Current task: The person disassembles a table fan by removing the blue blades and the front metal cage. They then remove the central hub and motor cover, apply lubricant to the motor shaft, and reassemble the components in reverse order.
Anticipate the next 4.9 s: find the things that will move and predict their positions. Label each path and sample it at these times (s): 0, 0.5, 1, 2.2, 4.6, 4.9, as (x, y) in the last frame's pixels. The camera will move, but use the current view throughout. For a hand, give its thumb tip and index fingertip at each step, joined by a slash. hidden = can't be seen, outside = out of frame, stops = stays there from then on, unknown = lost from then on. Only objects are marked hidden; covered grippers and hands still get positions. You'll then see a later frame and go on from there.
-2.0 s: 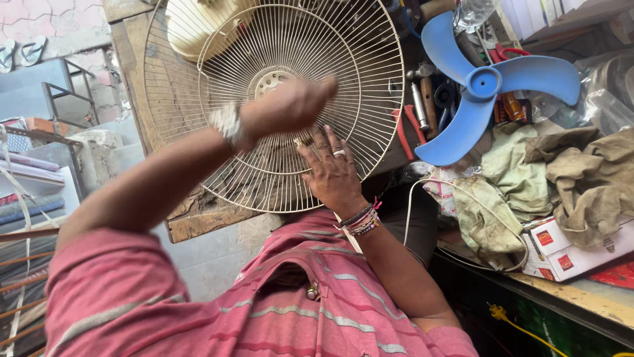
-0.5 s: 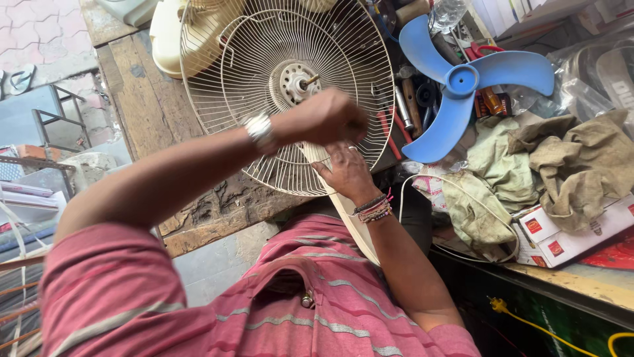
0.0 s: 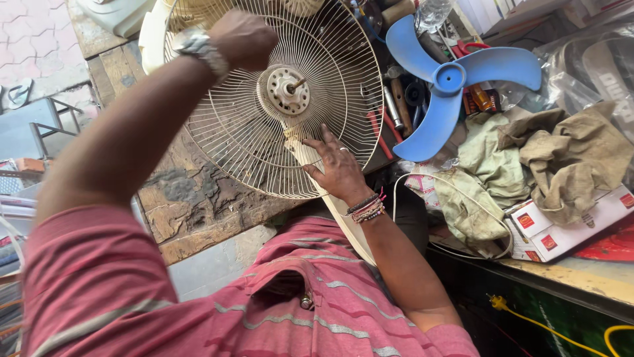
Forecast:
left hand: (250, 45)/(247, 55) (352, 114)/(335, 120) (280, 54)/(265, 62) (330, 129)/(306, 130) unknown

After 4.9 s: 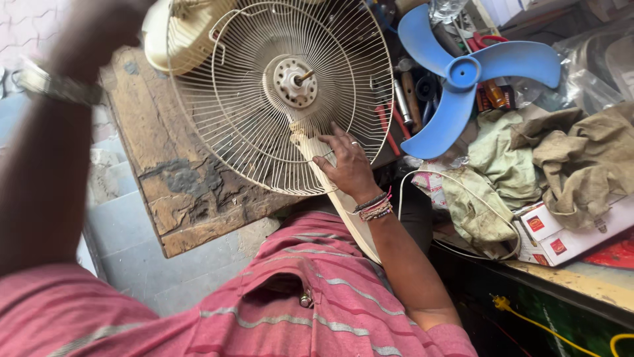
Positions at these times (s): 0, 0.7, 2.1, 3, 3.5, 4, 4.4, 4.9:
cream table fan with wire cage: (291, 87) (267, 106) (266, 109) (267, 106) (275, 103) (276, 105) (279, 102) (295, 94)
left hand: (189, 14)/outside (153, 106)/(135, 80) (263, 109)/(243, 114) (267, 113)/(255, 126) (274, 74)/(266, 70) (271, 74)/(265, 75) (267, 35)/(268, 40) (291, 14)/(300, 11)
right hand: (313, 160)/(321, 136) (359, 146)/(382, 121) (363, 152)/(370, 134) (355, 157)/(358, 143) (362, 153)/(363, 143) (365, 153)/(364, 144) (366, 152)/(365, 144) (375, 147)/(368, 143)

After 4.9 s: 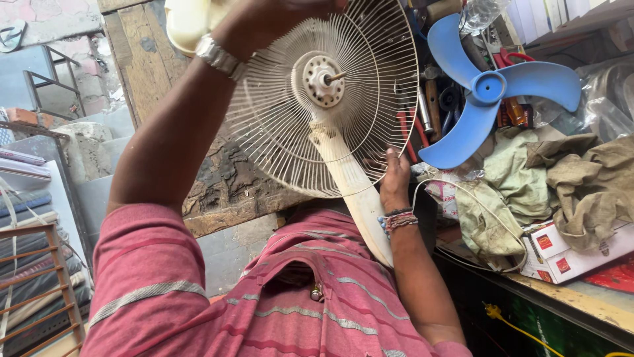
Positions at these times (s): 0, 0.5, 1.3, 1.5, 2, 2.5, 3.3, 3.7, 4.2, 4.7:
left hand: (335, 5)/(342, 3) (324, 97)/(331, 66) (319, 94)/(330, 68) (317, 95)/(324, 65) (327, 96)/(314, 64) (313, 88)/(332, 65) (316, 85)/(337, 61) (322, 91)/(335, 66) (320, 95)/(319, 70) (322, 89)/(327, 66)
right hand: (391, 148)/(383, 143) (347, 182)/(359, 156) (335, 188)/(345, 167) (338, 187)/(345, 168) (339, 183)/(344, 167) stops

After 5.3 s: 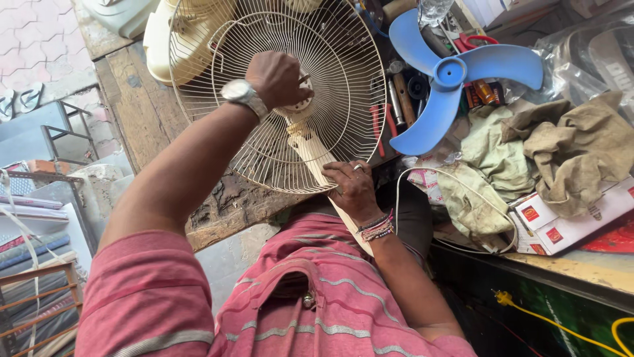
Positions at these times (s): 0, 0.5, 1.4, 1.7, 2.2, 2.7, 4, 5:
left hand: (306, 91)/(281, 79) (306, 87)/(279, 84) (299, 96)/(285, 81) (297, 105)/(289, 85) (296, 105)/(294, 79) (300, 97)/(285, 79) (300, 96)/(287, 78) (295, 100)/(285, 75)

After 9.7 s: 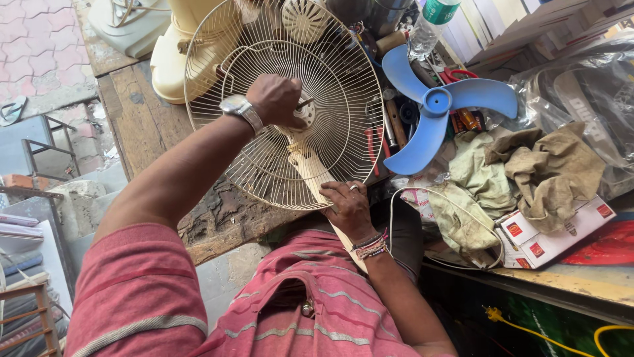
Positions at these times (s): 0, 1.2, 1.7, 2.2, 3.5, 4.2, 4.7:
left hand: (301, 128)/(286, 99) (310, 118)/(287, 104) (307, 122)/(288, 101) (307, 114)/(286, 104) (305, 127)/(292, 102) (301, 127)/(295, 97) (300, 132)/(297, 100)

